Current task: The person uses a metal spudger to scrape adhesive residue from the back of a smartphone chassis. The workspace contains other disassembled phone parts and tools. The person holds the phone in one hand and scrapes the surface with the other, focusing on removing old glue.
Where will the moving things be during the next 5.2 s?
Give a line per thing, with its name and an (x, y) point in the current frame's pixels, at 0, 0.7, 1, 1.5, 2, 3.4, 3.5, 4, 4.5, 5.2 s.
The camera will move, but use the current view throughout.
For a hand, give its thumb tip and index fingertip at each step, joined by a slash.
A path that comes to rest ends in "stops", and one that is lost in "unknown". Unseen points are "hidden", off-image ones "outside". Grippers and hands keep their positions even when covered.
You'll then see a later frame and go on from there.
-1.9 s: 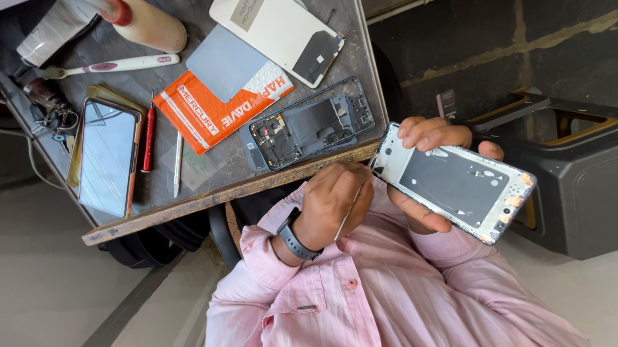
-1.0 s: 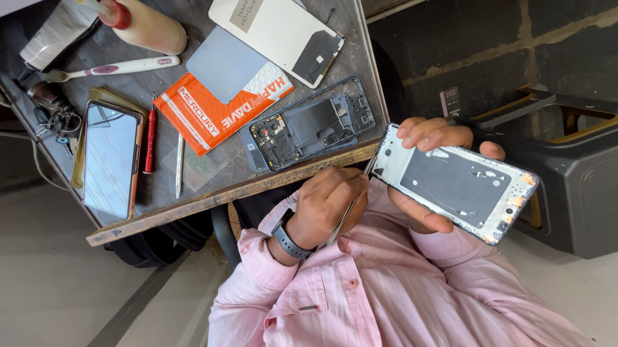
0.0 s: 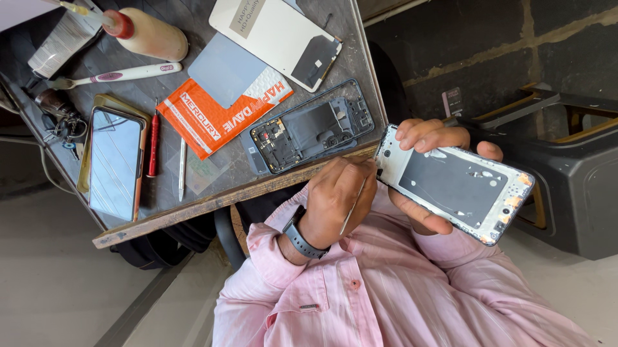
white smartphone chassis with black centre panel: (453, 184) (457, 183) (459, 183) (455, 184) (462, 224) (473, 191) (471, 183) (442, 158) (438, 156) (490, 115)
metal tweezers: (357, 198) (363, 196) (366, 191) (365, 179) (341, 183) (294, 186) (267, 182) (217, 190) (220, 190) (212, 191)
left hand: (372, 175)/(372, 165) (375, 170)/(376, 161) (380, 167)/(381, 156) (372, 161)/(373, 149) (374, 175)/(370, 165) (316, 168)/(311, 166) (286, 164)/(282, 160) (233, 174)/(226, 170) (232, 172)/(223, 170) (230, 173)/(221, 175)
right hand: (449, 238)/(494, 148) (455, 239)/(498, 146) (456, 240)/(501, 149) (455, 237)/(497, 148) (472, 283)/(511, 196) (494, 247)/(511, 144) (493, 237)/(506, 129) (486, 220)/(435, 120) (481, 209)/(424, 117) (563, 139)/(495, 66)

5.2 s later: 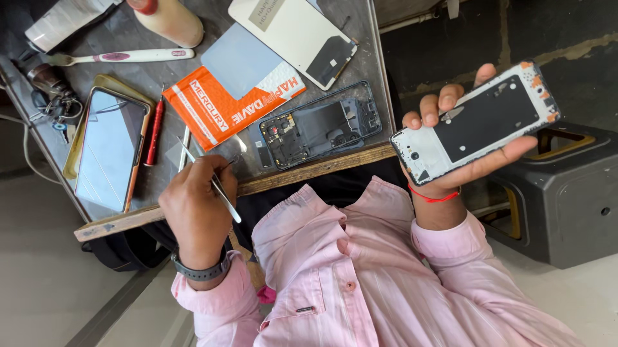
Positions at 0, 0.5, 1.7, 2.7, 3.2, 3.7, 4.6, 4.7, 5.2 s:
white smartphone chassis with black centre panel: (476, 123) (454, 127) (450, 126) (450, 132) (462, 175) (461, 177) (460, 176) (459, 176) (454, 182)
metal tweezers: (212, 183) (207, 199) (216, 223) (220, 238) (344, 197) (366, 193) (373, 188) (375, 187) (371, 192)
left hand: (232, 166)/(223, 167) (232, 186)/(195, 144) (224, 227)/(223, 180) (223, 245)/(218, 200) (354, 198)/(346, 183) (367, 190)/(372, 175) (374, 190)/(381, 172) (377, 187)/(384, 166) (372, 192)/(378, 172)
right hand: (538, 146)/(482, 81) (505, 134)/(467, 82) (463, 128)/(451, 100) (510, 160)/(447, 100) (465, 223)/(506, 143) (450, 230)/(505, 155) (446, 227)/(499, 155) (444, 224)/(500, 153) (436, 231)/(491, 161)

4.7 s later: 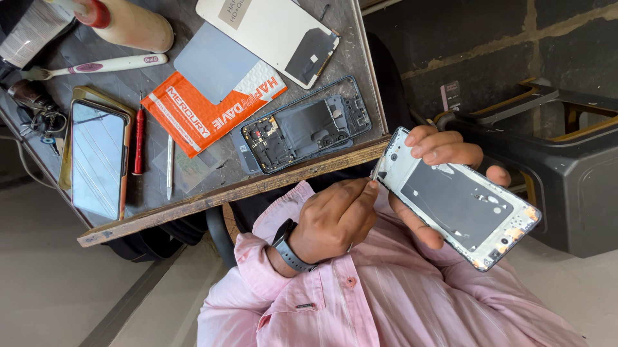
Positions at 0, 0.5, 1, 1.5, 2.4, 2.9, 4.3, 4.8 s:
right hand: (436, 252)/(507, 173) (427, 257)/(496, 182) (427, 260)/(496, 183) (426, 260)/(495, 183) (428, 254)/(503, 181) (439, 255)/(507, 173) (440, 257)/(505, 172) (446, 258)/(510, 172)

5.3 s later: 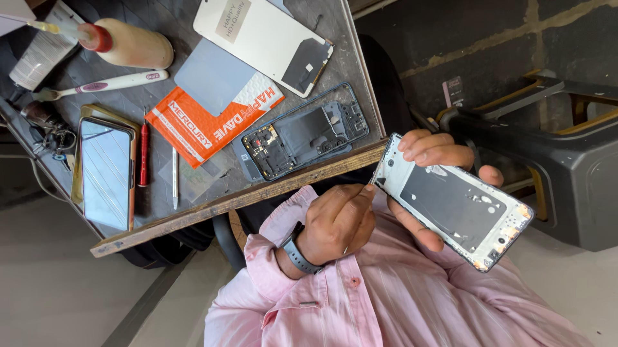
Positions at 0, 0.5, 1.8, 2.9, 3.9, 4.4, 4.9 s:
left hand: (367, 203)/(370, 189) (365, 203)/(369, 188) (371, 195)/(373, 177) (369, 184)/(373, 170) (359, 199)/(364, 189) (362, 197)/(367, 186) (362, 197)/(369, 184)
right hand: (439, 263)/(499, 175) (437, 261)/(500, 173) (442, 257)/(503, 172) (453, 255)/(506, 169) (453, 255)/(507, 168) (451, 258)/(503, 170) (453, 256)/(507, 162)

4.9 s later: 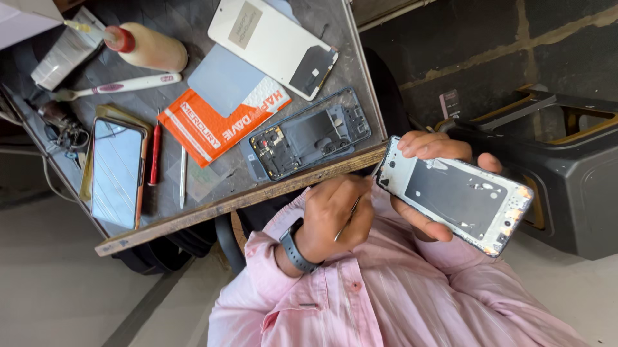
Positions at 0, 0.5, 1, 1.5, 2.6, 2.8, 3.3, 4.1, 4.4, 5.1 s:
white smartphone chassis with black centre panel: (454, 196) (456, 197) (457, 198) (453, 198) (457, 196) (458, 197) (457, 194) (457, 194) (464, 209) (409, 272)
metal tweezers: (355, 203) (359, 198) (359, 198) (361, 195) (361, 195) (367, 198) (366, 194) (355, 184) (344, 182) (331, 204)
left hand: (365, 193)/(371, 179) (366, 191)/(371, 178) (364, 191)/(371, 180) (365, 185)/(372, 176) (368, 192)/(371, 176) (374, 191)/(378, 175) (369, 188)/(377, 175) (358, 179)/(362, 170) (371, 201)/(357, 174) (343, 201)/(339, 194)
right hand: (451, 248)/(500, 159) (456, 250)/(501, 161) (454, 249)/(499, 162) (452, 249)/(497, 159) (456, 248)/(499, 159) (456, 249)/(501, 160) (457, 248)/(497, 155) (458, 244)/(497, 155) (486, 261)/(498, 166) (418, 320)/(432, 239)

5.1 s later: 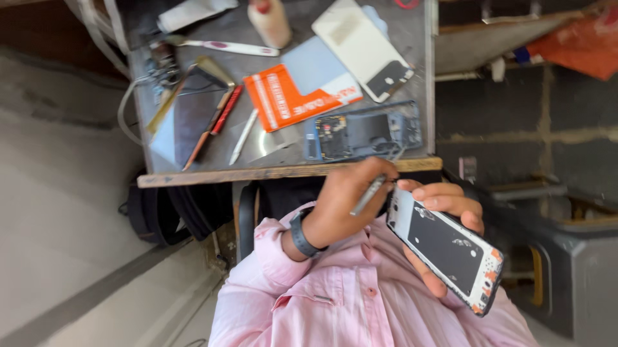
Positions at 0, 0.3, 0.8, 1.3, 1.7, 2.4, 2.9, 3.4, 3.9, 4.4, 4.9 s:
white smartphone chassis with black centre panel: (445, 249) (412, 236) (432, 229) (478, 208) (505, 193) (502, 194) (493, 204) (498, 203) (505, 201) (505, 197) (495, 202)
metal tweezers: (378, 183) (366, 184) (370, 189) (402, 193) (402, 188) (400, 189) (408, 190) (412, 181) (417, 186) (419, 184) (412, 190)
left hand: (388, 184)/(391, 174) (368, 193)/(372, 176) (378, 200)/(378, 181) (410, 198)/(416, 176) (412, 192)/(417, 172) (412, 183)/(412, 173) (420, 181)/(424, 170) (427, 172)/(428, 165) (424, 180)/(437, 164) (424, 179)/(436, 165) (422, 179)/(428, 167)
right hand: (439, 301)/(479, 216) (405, 281)/(436, 193) (432, 277)/(457, 191) (529, 231)/(448, 167) (557, 212)/(495, 146) (490, 241)/(548, 158) (468, 255)/(541, 183) (486, 251)/(542, 175) (506, 248)/(551, 172) (520, 243)/(548, 165) (476, 251)/(540, 179)

